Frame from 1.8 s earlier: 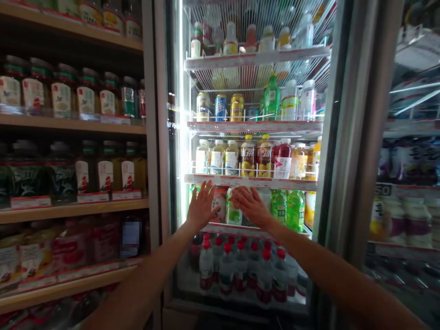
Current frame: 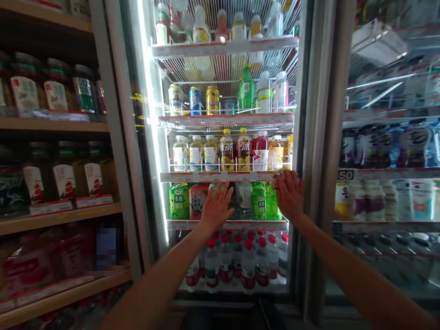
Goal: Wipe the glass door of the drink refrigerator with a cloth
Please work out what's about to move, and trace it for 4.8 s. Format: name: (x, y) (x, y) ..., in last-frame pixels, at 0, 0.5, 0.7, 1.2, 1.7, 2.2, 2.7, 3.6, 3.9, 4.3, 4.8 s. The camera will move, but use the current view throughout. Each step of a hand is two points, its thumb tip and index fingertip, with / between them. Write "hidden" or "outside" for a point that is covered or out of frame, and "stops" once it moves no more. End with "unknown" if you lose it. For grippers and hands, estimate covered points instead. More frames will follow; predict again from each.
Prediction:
small pale wiping cloth: (280, 183) (261, 184) (244, 196) (227, 184) (214, 184) (206, 173) (204, 171) (236, 166) (249, 156) (241, 160) (228, 153)
left hand: (233, 210)/(232, 188) (220, 206)/(218, 186) (217, 206)/(215, 187) (200, 206)/(198, 188) (193, 207)/(190, 188) (182, 207)/(180, 189) (183, 204)/(180, 185) unknown
right hand: (277, 190)/(276, 176) (261, 193)/(255, 182) (248, 200)/(238, 192) (229, 193)/(219, 185) (217, 194)/(206, 187) (207, 187)/(198, 178) (205, 184)/(196, 176) (235, 179)/(229, 169) (248, 167)/(243, 155) (245, 164)/(238, 152) (233, 157)/(222, 148)

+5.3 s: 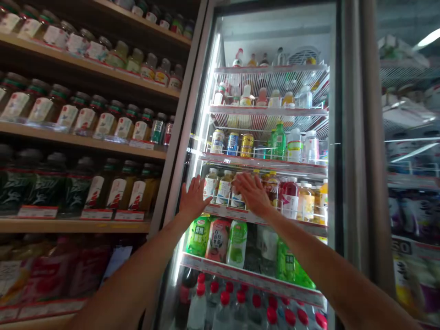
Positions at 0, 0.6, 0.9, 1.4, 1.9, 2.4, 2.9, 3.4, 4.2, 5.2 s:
small pale wiping cloth: (241, 185) (240, 158) (210, 174) (190, 175) (243, 132) (270, 131) (279, 142) (288, 144) (243, 143) (296, 148)
left hand: (210, 196)/(204, 180) (201, 179)/(195, 163) (194, 177)/(189, 160) (176, 172)/(173, 157) (189, 163)/(185, 148) (219, 143)/(211, 131) (219, 142)/(211, 131) (222, 143)/(211, 133) (214, 153)/(204, 142) (218, 156)/(207, 145)
right hand: (243, 190)/(234, 180) (237, 165)/(235, 152) (213, 179)/(205, 169) (193, 178)/(183, 172) (241, 135)/(240, 125) (268, 138)/(269, 126) (281, 145)/(280, 133) (290, 147)/(290, 135) (244, 147)/(241, 136) (289, 155)/(295, 142)

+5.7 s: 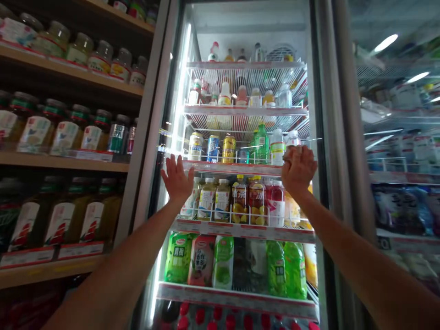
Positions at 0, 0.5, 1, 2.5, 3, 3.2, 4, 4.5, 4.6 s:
small pale wiping cloth: (291, 157) (289, 159) (283, 164) (285, 166) (272, 169) (245, 181) (291, 177) (289, 177) (263, 191)
left hand: (192, 167)/(180, 156) (190, 178)/(180, 165) (208, 185)/(198, 169) (207, 185)/(198, 169) (207, 186)/(198, 170) (207, 186)/(198, 170) (217, 194)/(215, 176) stops
right hand: (282, 163)/(286, 150) (277, 165)/(282, 151) (272, 173)/(274, 158) (274, 175)/(277, 158) (263, 177)/(263, 161) (247, 187)/(242, 173) (283, 185)/(284, 169) (281, 187)/(282, 172) (262, 197)/(258, 183)

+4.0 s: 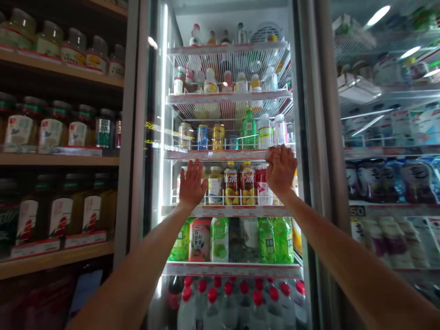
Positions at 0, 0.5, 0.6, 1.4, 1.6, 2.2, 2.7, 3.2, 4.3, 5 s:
small pale wiping cloth: (274, 158) (272, 158) (249, 173) (263, 164) (256, 169) (245, 173) (235, 177) (248, 174) (264, 158) (253, 179)
right hand: (267, 166)/(268, 151) (265, 168)/(266, 153) (248, 178)/(244, 166) (259, 171)/(256, 158) (254, 175)/(250, 161) (247, 179)/(240, 167) (239, 182)/(230, 171) (250, 178)/(243, 166) (257, 166)/(256, 151) (257, 184)/(251, 172)

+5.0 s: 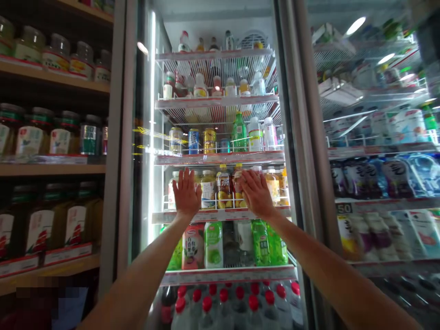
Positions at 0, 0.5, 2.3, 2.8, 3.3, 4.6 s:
small pale wiping cloth: (244, 182) (252, 183) (239, 194) (263, 179) (268, 172) (244, 176)
left hand: (200, 185)/(194, 170) (200, 188)/(194, 173) (209, 210)/(206, 197) unknown
right hand: (248, 187)/(242, 175) (253, 187)/(248, 175) (245, 196)/(236, 185) (260, 184)/(256, 171) (263, 184)/(260, 169) (241, 186)/(233, 175)

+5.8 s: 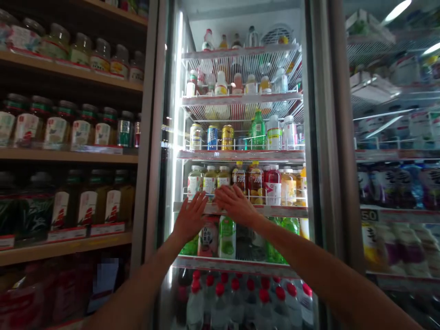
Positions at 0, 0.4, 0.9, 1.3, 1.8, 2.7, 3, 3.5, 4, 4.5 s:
small pale wiping cloth: (222, 198) (216, 188) (200, 188) (199, 174) (231, 178) (267, 184) (281, 191) (280, 189) (240, 182) (210, 183)
left hand: (206, 213)/(209, 197) (187, 204)/(185, 189) (174, 200)/(173, 186) (172, 199)/(170, 185) (203, 198)/(204, 181) (237, 214)/(236, 196) (247, 219)/(248, 199) (239, 215)/(240, 196) unknown
right hand: (223, 206)/(213, 199) (217, 198)/(207, 189) (202, 194)/(192, 186) (199, 184)/(191, 175) (232, 188)/(223, 177) (264, 196)/(259, 185) (280, 202)/(273, 189) (278, 201)/(271, 187) (239, 194)/(232, 183) (212, 194)/(202, 183)

